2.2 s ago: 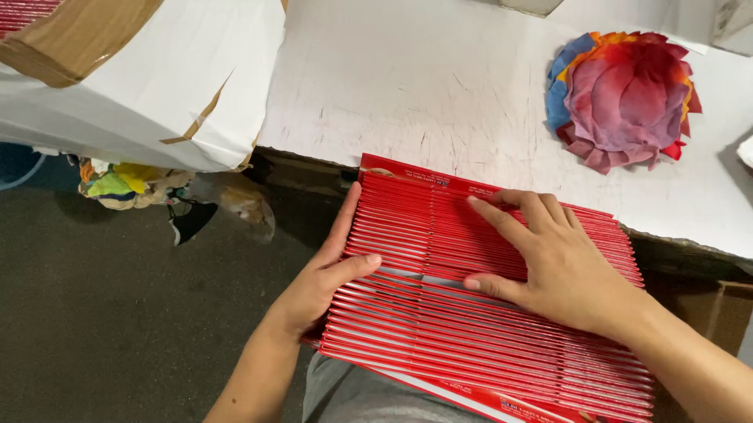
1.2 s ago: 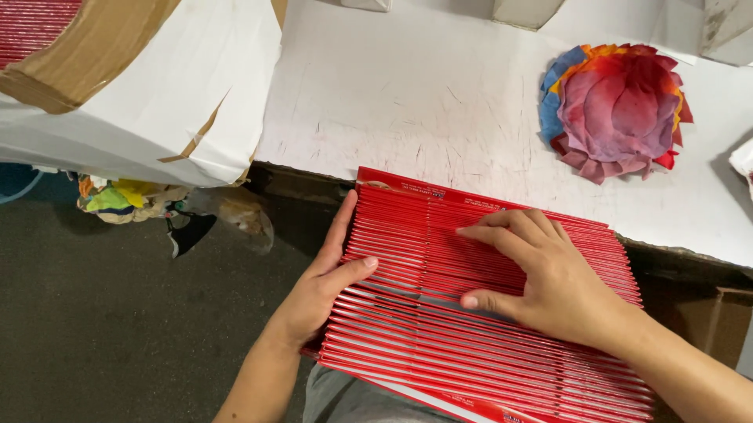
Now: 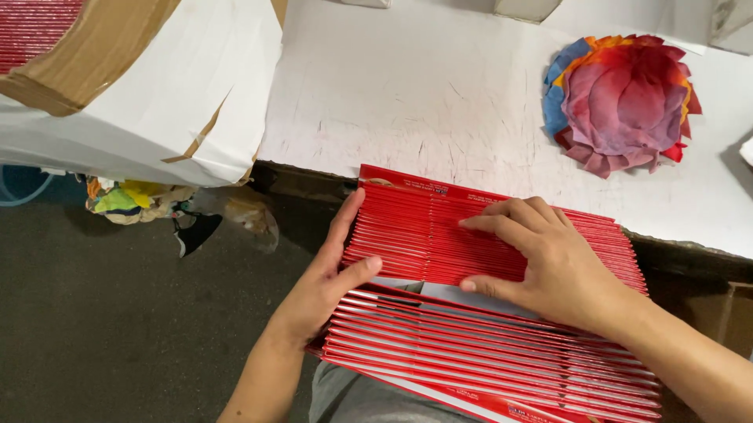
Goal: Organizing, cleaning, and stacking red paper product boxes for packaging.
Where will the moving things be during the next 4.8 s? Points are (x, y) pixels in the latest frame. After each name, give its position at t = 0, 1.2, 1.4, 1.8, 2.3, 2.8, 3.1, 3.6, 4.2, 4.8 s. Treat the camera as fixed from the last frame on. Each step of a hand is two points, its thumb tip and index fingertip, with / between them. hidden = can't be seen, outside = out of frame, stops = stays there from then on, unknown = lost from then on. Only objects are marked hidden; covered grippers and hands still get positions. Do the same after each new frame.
stack of flattened red boxes: (486, 305) (492, 306) (498, 305) (503, 308) (491, 301) (503, 321) (500, 327) (478, 309) (487, 304) (495, 290)
left hand: (379, 267)/(362, 192) (333, 246)/(368, 235) (344, 245)/(370, 225) (354, 248)/(376, 231) (354, 187)/(395, 226) (374, 231)/(383, 239) (373, 235)/(387, 239) (361, 214)/(371, 210) (374, 198)/(386, 194) (370, 180)/(378, 172)

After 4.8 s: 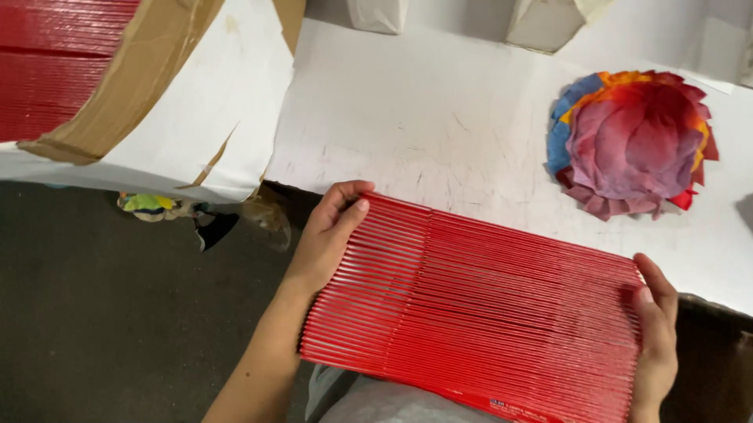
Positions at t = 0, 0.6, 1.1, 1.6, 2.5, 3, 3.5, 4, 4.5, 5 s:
stack of flattened red boxes: (480, 317) (424, 288) (431, 301) (423, 305) (448, 335) (480, 377) (509, 395) (576, 373) (476, 358) (515, 347)
red Pyristat product box: hidden hidden hidden hidden (465, 307) (474, 291) (515, 268) (498, 233) (486, 207) (486, 209)
left hand: (365, 203)/(374, 193) (380, 260)/(371, 189) (382, 271)/(369, 189) (384, 293)/(371, 194) (383, 279)/(359, 190) (379, 285)/(361, 200) (359, 257)/(360, 221) (330, 307)/(371, 247) (345, 269)/(361, 246) (340, 269)/(353, 247)
right hand: (641, 293)/(638, 260) (565, 315)/(572, 294) (470, 295)/(472, 281) (456, 306)/(473, 288) (448, 304)/(453, 287) (468, 289)/(468, 275) (523, 224)/(503, 212) unknown

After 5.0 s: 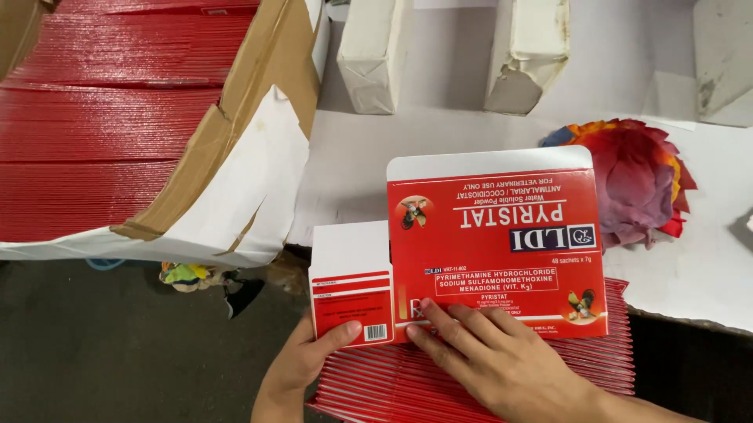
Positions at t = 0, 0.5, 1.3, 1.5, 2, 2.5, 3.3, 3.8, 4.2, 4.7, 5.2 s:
red Pyristat product box: (473, 256) (474, 255) (447, 247) (439, 241) (429, 223) (447, 253) (456, 247) (467, 283) (464, 284) (462, 281) (460, 280)
left hand: (354, 322)/(364, 301) (353, 324)/(363, 300) (323, 327)/(339, 291) (304, 317)/(334, 278) (324, 301)/(285, 227) (384, 355)/(288, 232) (399, 355)/(301, 236) (383, 345)/(301, 237) (393, 350)/(341, 237) (390, 337)/(372, 258) (381, 331)/(374, 255)
right hand: (464, 375)/(419, 319) (462, 374)/(418, 321) (477, 331)/(506, 207) (491, 306)/(534, 181) (472, 287)/(520, 169) (438, 301)/(449, 164) (402, 147)/(414, 145) (403, 213)/(408, 190) (440, 338)/(407, 241) (438, 332)/(410, 236) (426, 329)/(404, 236)

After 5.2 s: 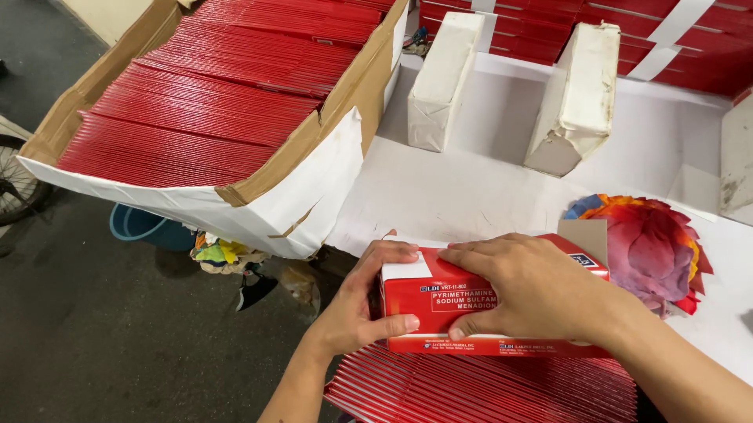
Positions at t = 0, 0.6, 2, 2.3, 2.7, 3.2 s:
red Pyristat product box: (494, 296) (494, 290) (429, 233) (415, 248) (444, 219) (507, 216)
left hand: (416, 328)/(417, 261) (417, 317)/(409, 240) unknown
right hand: (456, 335)/(446, 251) (460, 322)/(452, 245) (552, 277)/(513, 232) (520, 262)/(512, 213) (541, 251)/(535, 209) (606, 274)/(613, 246)

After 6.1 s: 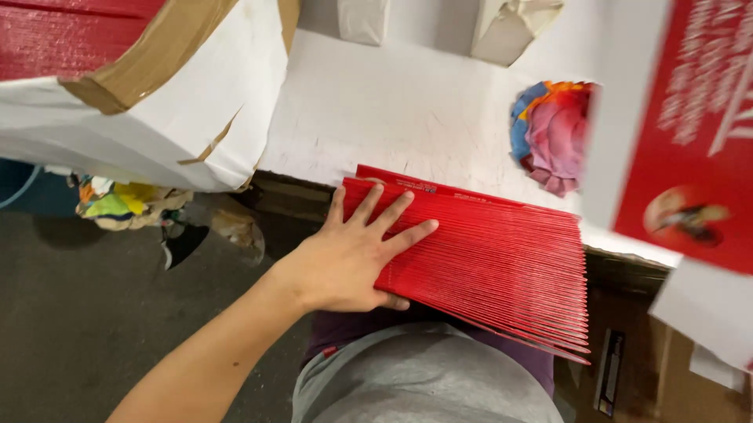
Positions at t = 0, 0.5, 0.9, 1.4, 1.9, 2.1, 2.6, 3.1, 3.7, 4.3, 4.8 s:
stack of flattened red boxes: (471, 258) (472, 263) (500, 213) (473, 262) (472, 268) (460, 274) (470, 276) (461, 270) (457, 272) (466, 284) (470, 269)
red Pyristat product box: hidden hidden hidden (436, 333) (433, 340) (442, 352) (456, 329) (454, 307) (452, 299) (454, 305) (461, 320)
left hand: (405, 315)/(435, 221) (409, 323)/(436, 227) (399, 305)/(426, 251) (409, 314)/(438, 223) (405, 337)/(432, 223) (297, 270)/(346, 197) (321, 245)/(337, 195) (345, 203)/(332, 189) (336, 198)/(343, 186) (336, 325)/(345, 215) (375, 285)/(354, 220)

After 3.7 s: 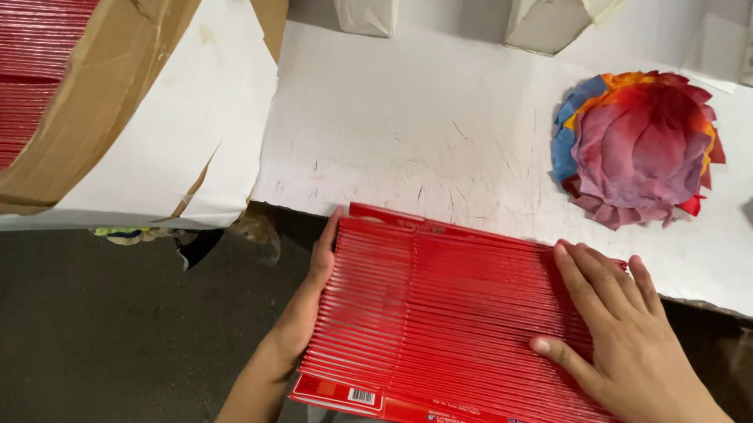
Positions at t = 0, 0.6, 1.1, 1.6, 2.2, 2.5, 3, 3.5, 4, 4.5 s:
stack of flattened red boxes: (471, 327) (483, 334) (487, 329) (488, 328) (491, 319) (499, 310) (423, 296) (404, 287) (392, 288) (482, 325)
red Pyristat product box: (453, 416) outside outside outside outside (487, 422) outside outside hidden hidden
left hand: (321, 253)/(340, 216) outside/(324, 295) (363, 371)/(344, 280) (365, 374)/(346, 278) (397, 387)/(354, 299) (395, 383)/(364, 298) (317, 297)/(323, 273) (282, 264)/(286, 239) (277, 269)/(279, 241) (339, 319)/(327, 263)
right hand: (532, 342)/(561, 249) (534, 327)/(553, 241) (533, 322)/(550, 240) (533, 325)/(552, 242) outside/(524, 400) outside/(523, 398) outside outside unknown

